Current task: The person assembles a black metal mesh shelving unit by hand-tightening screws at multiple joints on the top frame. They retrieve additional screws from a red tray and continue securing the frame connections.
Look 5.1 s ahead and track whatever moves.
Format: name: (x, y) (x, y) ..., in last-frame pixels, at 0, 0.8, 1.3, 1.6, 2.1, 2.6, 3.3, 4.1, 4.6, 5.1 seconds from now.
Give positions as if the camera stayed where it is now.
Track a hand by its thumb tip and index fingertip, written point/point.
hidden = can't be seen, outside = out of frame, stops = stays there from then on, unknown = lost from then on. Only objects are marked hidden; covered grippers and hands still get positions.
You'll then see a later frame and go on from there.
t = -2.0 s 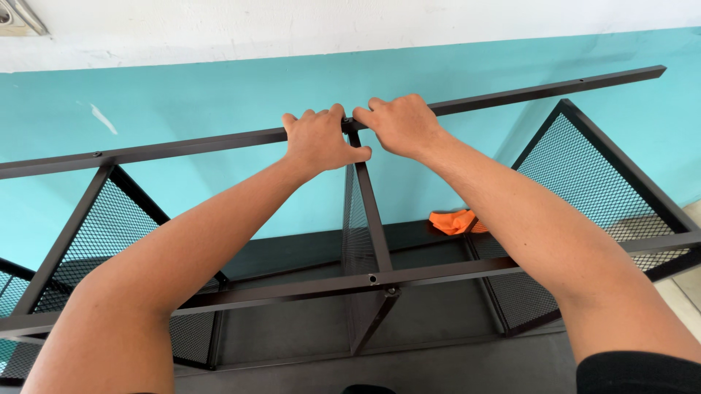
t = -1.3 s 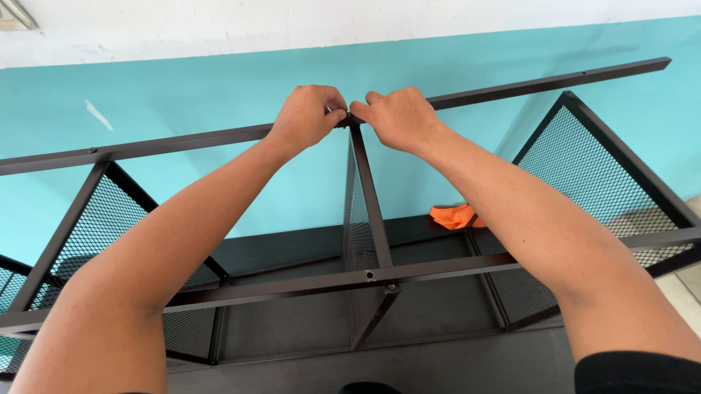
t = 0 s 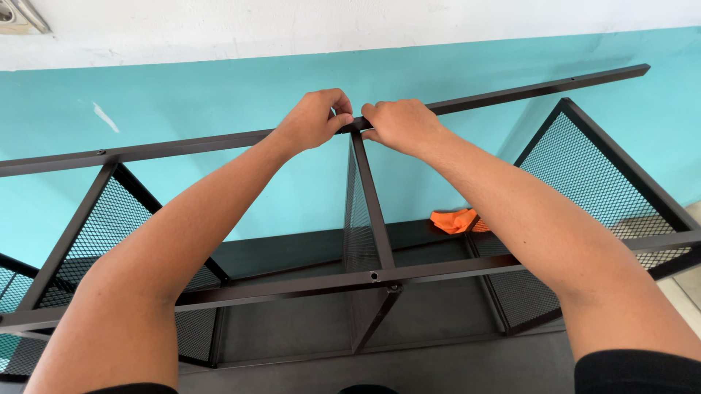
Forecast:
left hand: (350, 118)/(345, 114) (351, 119)/(345, 116) (352, 119)/(347, 116) (352, 119)/(343, 119) (353, 119)/(344, 119) (353, 121)/(344, 119) (350, 123)/(346, 120) (367, 157)/(344, 121) (360, 147)/(358, 137) (353, 118)/(365, 133)

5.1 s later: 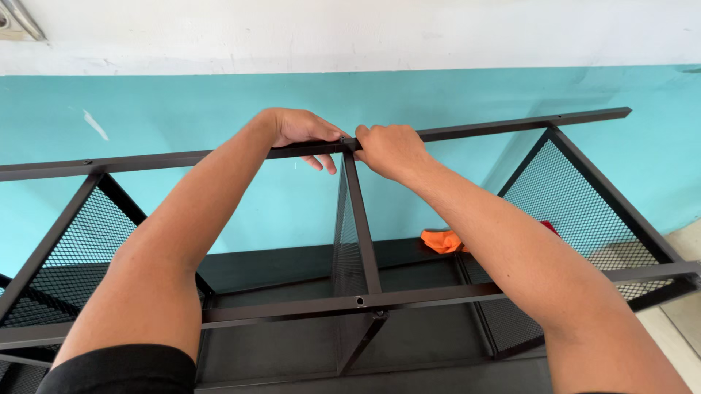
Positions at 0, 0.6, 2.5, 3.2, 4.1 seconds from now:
long black metal rail: (340, 146) (340, 145) (313, 135) stops
left hand: (342, 133)/(355, 148) (354, 118)/(356, 153) outside outside outside
right hand: (355, 155)/(371, 144) (355, 155)/(371, 143) (535, 156)/(514, 156) outside (552, 393)/(542, 389)

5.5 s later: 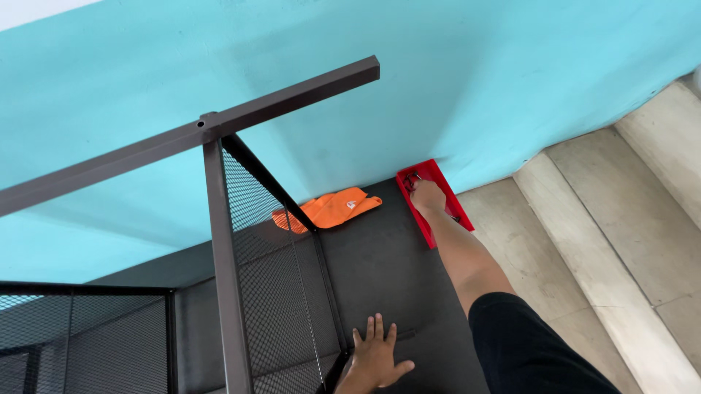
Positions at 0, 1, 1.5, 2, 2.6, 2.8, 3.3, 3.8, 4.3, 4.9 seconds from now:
left hand: (412, 365)/(391, 324) outside outside outside outside outside outside outside outside outside
right hand: (414, 190)/(414, 188) outside outside outside outside outside outside outside outside outside

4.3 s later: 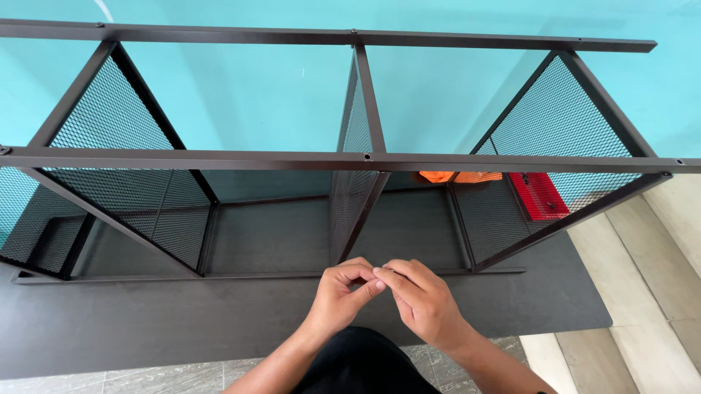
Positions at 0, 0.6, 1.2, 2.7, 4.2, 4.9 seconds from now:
small black screw: (411, 234) (449, 154) (366, 131) (343, 130) hidden hidden
silver hex key: hidden (466, 149) (377, 119) hidden hidden hidden
left hand: (384, 283)/(384, 282) (390, 179)/(328, 109) (360, 162)/(335, 137) (368, 150)/(334, 129) (364, 154)/(325, 127) (355, 151)/(327, 128)
right hand: (390, 282)/(379, 268) (470, 148)/(463, 142) (383, 118)/(371, 114) (362, 131)/(350, 126) (356, 131)/(346, 129) (360, 132)/(351, 134)

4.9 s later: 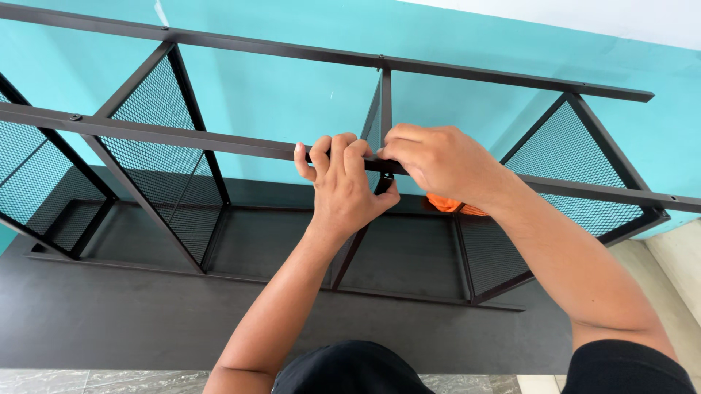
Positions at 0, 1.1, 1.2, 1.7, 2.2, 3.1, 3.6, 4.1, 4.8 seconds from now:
silver hex key: hidden hidden hidden (401, 150) (398, 156) (381, 129) (424, 177) (374, 157) (404, 165)
left hand: (386, 173)/(367, 149) (381, 171)/(368, 150) (383, 172)/(370, 149) (394, 182)/(372, 149) (391, 177)/(370, 156) (395, 177)/(346, 156) stops
right hand: (397, 157)/(389, 157) (390, 160)/(386, 159) (392, 158)/(387, 159) (395, 160)/(395, 151) (401, 159)/(390, 153) (395, 154)/(388, 151) (398, 161)/(395, 153) (388, 161)/(384, 150) (401, 183)/(417, 170)

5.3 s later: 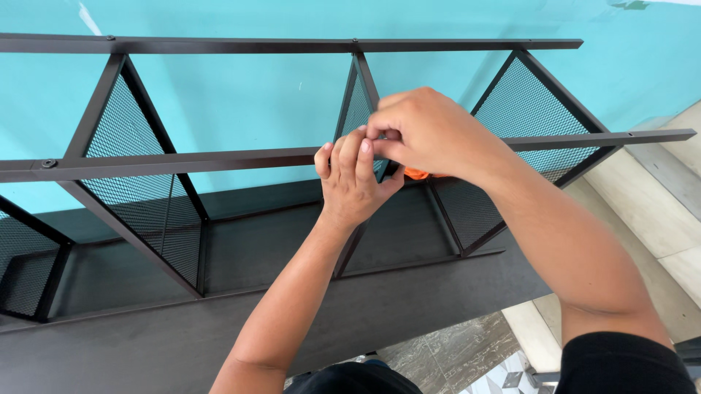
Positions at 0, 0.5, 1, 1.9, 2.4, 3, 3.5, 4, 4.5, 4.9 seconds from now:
silver hex key: (406, 136) (404, 133) (403, 130) (407, 131) (410, 146) (394, 121) (404, 130) (416, 146) (391, 136) (389, 137)
left hand: (395, 153)/(366, 140) (397, 154)/(363, 139) (399, 154)/(366, 139) (397, 154)/(368, 135) (400, 155)/(368, 131) (395, 174)/(354, 127) (376, 186)/(352, 131) (319, 106)/(303, 105) (305, 114)/(286, 96) (308, 118)/(285, 95)
right hand: (375, 150)/(377, 146) (417, 123)/(408, 126) (428, 120)/(404, 130) (428, 123)/(412, 134) (430, 143)/(423, 150) (382, 138)/(385, 121) (406, 120)/(411, 118) (424, 166)/(409, 154) (357, 128)/(353, 123) (375, 121)/(367, 127)

